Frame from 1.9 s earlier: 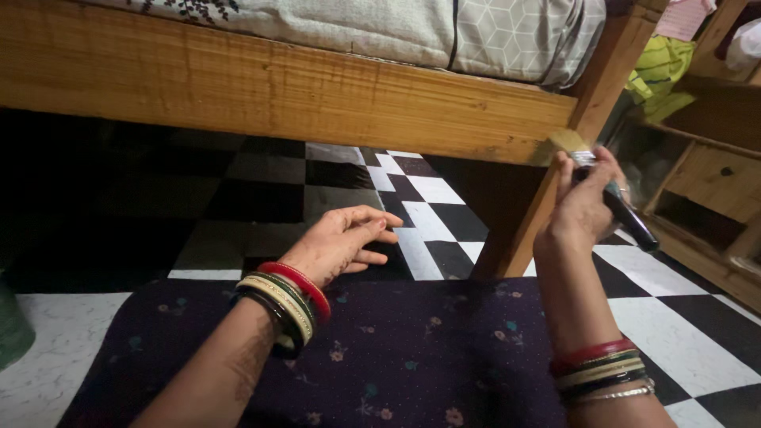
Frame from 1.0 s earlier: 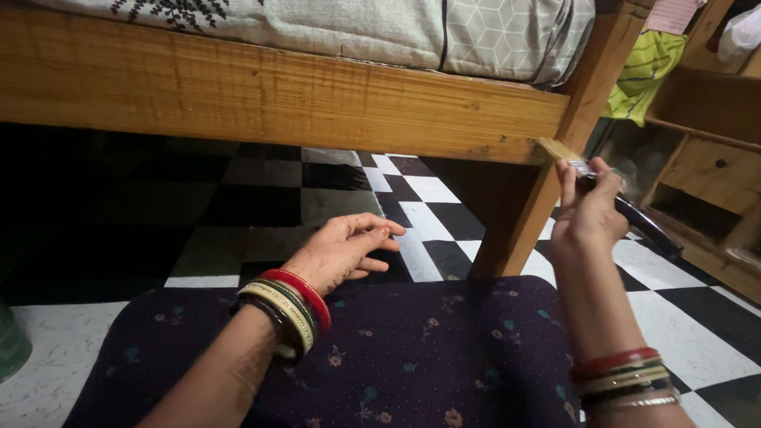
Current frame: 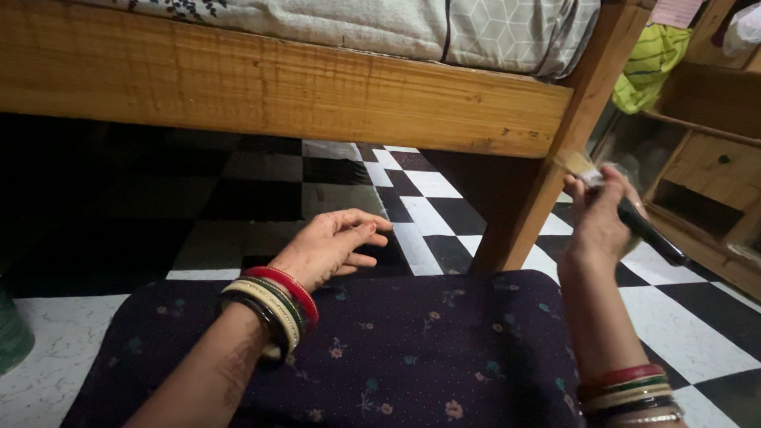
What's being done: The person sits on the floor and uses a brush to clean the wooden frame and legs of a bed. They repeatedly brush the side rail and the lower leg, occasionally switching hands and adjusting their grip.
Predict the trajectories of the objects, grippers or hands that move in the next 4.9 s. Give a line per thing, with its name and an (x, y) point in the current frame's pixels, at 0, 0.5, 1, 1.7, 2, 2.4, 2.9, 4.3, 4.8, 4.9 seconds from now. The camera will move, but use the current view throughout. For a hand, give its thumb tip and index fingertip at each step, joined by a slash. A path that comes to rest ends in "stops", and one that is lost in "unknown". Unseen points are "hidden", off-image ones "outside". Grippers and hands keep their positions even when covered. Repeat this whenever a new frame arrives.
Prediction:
black-handled paintbrush: (614, 202) (578, 196) (620, 180) (631, 153) (657, 134) (639, 142) (571, 159) (419, 166) (446, 140) (522, 143)
left hand: (373, 223)/(387, 230) (374, 225)/(387, 232) (366, 214)/(383, 221) (342, 195)/(362, 202) (338, 197)/(357, 203) (331, 197)/(353, 203) (334, 200)/(353, 205) (308, 213)/(325, 216) (299, 215)/(318, 219) (301, 214)/(320, 218)
right hand: (610, 177)/(603, 168) (557, 174)/(544, 171) (594, 167)/(589, 157) (601, 137)/(599, 129) (629, 120)/(625, 109) (608, 118)/(606, 105) (540, 150)/(544, 127) (398, 142)/(397, 130) (433, 123)/(423, 116) (506, 121)/(497, 114)

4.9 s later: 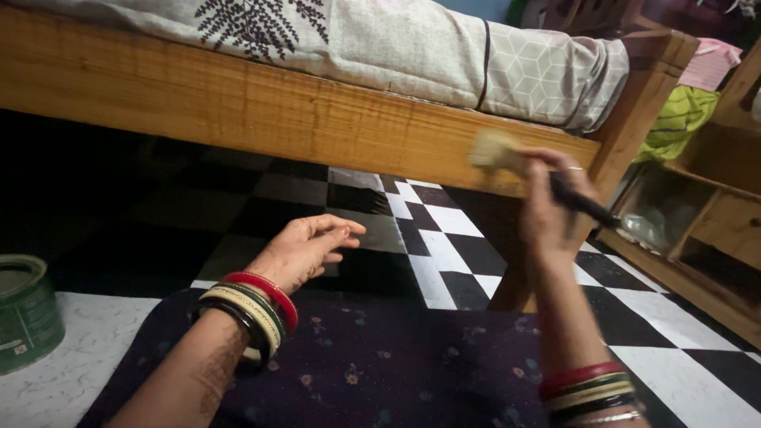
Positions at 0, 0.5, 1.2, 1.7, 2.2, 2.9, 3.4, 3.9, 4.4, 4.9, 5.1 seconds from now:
black-handled paintbrush: (549, 182) (456, 146) (655, 87) (579, 57) (654, 63) (670, 169) (698, 183) (641, 236) (626, 254) (579, 305) (561, 347)
left hand: (347, 228)/(361, 234) (355, 232)/(369, 238) (341, 224)/(354, 230) (342, 225)/(355, 230) (344, 226)/(356, 232) (346, 236)/(360, 241) (401, 245)/(411, 253) (406, 248)/(418, 251) (444, 237)/(457, 243) (467, 259)/(480, 267) (467, 259)/(476, 268)
right hand: (536, 162)/(528, 155) (434, 129)/(430, 121) (604, 95)/(615, 85) (560, 47)/(562, 60) (630, 79)/(650, 84) (656, 146)/(663, 144) (671, 180)/(673, 166) (617, 233)/(610, 223) (603, 251)/(603, 233) (567, 303)/(568, 292) (550, 345)/(546, 339)

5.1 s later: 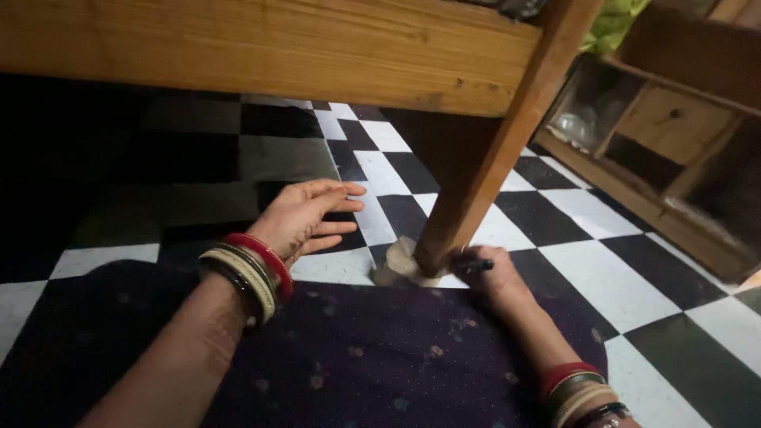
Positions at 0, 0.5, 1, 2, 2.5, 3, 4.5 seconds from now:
black-handled paintbrush: (467, 264) (538, 197) (457, 267) (492, 202) (421, 266) (453, 202) (389, 278)
left hand: (343, 185)/(361, 194) (377, 199)/(389, 206) (344, 206)/(361, 213) (300, 213)/(318, 217) (292, 214)/(312, 218) (292, 214)/(313, 217) (381, 286)/(380, 295)
right hand: (457, 263)/(454, 257) (516, 187)/(511, 175) (445, 267)/(435, 256) (471, 179)/(462, 184) (418, 265)/(408, 258) (447, 181)/(459, 174) (414, 263)/(391, 269)

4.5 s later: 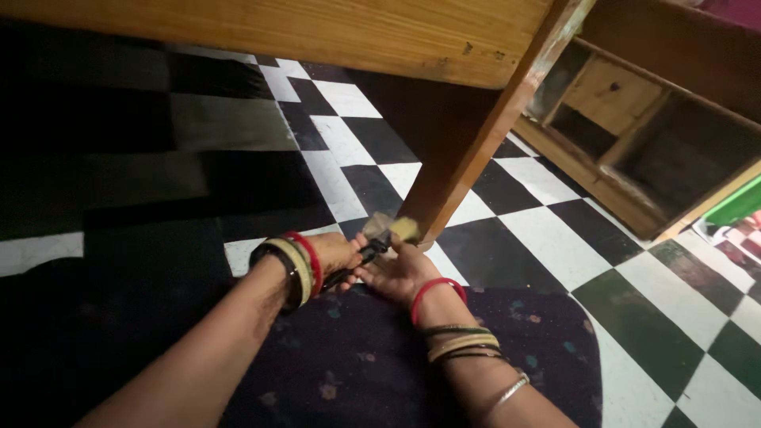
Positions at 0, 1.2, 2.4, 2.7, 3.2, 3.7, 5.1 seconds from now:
black-handled paintbrush: (371, 250) (354, 246) (413, 254) (468, 267) (470, 262) (443, 259) (495, 216)
left hand: (363, 257)/(361, 266) (256, 178)/(269, 180) (282, 168)/(294, 175) (341, 188)/(352, 186) (371, 195)/(375, 199) (365, 187)/(368, 189) (376, 230)/(382, 226)
right hand: (396, 234)/(372, 240) (359, 236)/(351, 238) (419, 248)/(408, 241) (460, 254)/(454, 261) (468, 251)/(463, 240) (441, 252)/(431, 242) (493, 226)/(492, 197)

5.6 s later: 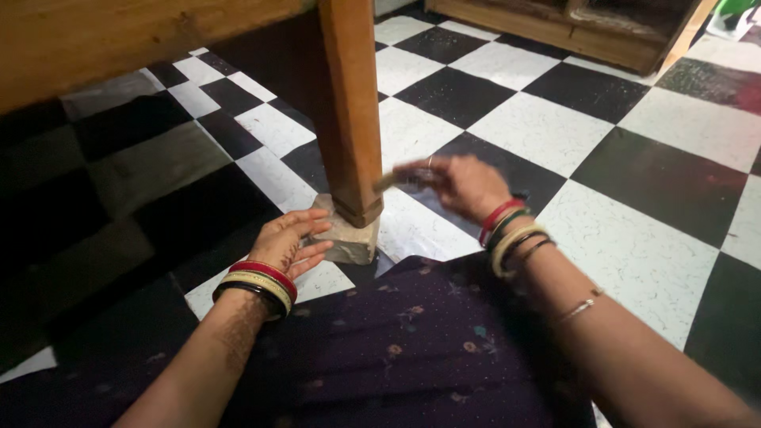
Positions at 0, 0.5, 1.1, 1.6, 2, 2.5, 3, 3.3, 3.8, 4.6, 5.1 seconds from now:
black-handled paintbrush: (430, 178) (433, 169) (449, 124) (437, 182) (446, 168) (439, 79) (405, 231) (402, 95) (434, 218) (431, 224) outside
left hand: (313, 222)/(324, 215) (313, 224)/(321, 217) (308, 224)/(317, 214) (317, 222)/(323, 215) (328, 215)/(339, 209) (307, 215)/(314, 208) (263, 227)/(276, 213) (246, 229)/(258, 215) (230, 230)/(247, 214) (242, 228)/(262, 218) (253, 226)/(268, 214)
right hand: (450, 189)/(416, 168) (424, 173)/(417, 157) (435, 106)/(423, 96) (415, 170)/(415, 177) (426, 149)/(420, 169) (418, 71)/(423, 79) (391, 224)/(398, 228) (381, 70)/(383, 82) (423, 210)/(423, 217) (411, 217)/(416, 227) outside

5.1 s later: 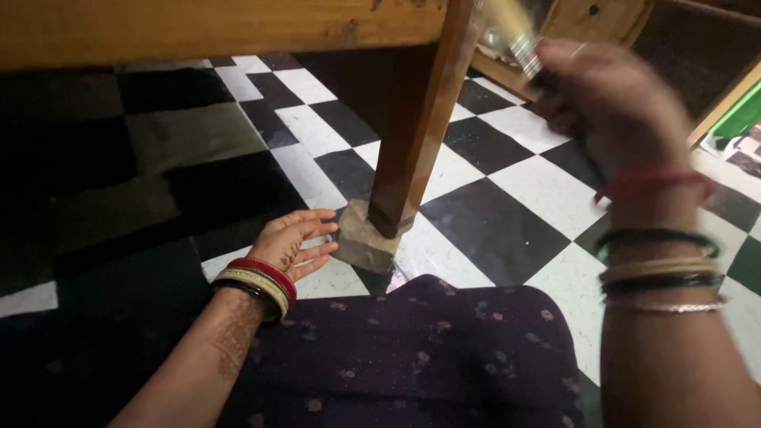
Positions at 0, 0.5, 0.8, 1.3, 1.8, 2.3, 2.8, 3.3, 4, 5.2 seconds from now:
black-handled paintbrush: (545, 83) (488, 162) (487, 170) (469, 195) (459, 254) (512, 156) (461, 239) (485, 166) (460, 257) (498, 183)
left hand: (321, 222)/(332, 215) (305, 214)/(320, 207) (308, 215)/(320, 210) (322, 220)/(335, 213) (321, 226)/(333, 220) (333, 223)/(343, 216) (319, 219)/(329, 211) stops
right hand: (552, 47)/(528, 56) (479, 141)/(468, 155) (482, 148)/(470, 145) (457, 184)/(455, 201) (447, 242)/(450, 259) (504, 138)/(492, 154) (452, 234)/(447, 228) (475, 153)/(465, 133) (451, 243)/(442, 233) (486, 181)/(480, 158)

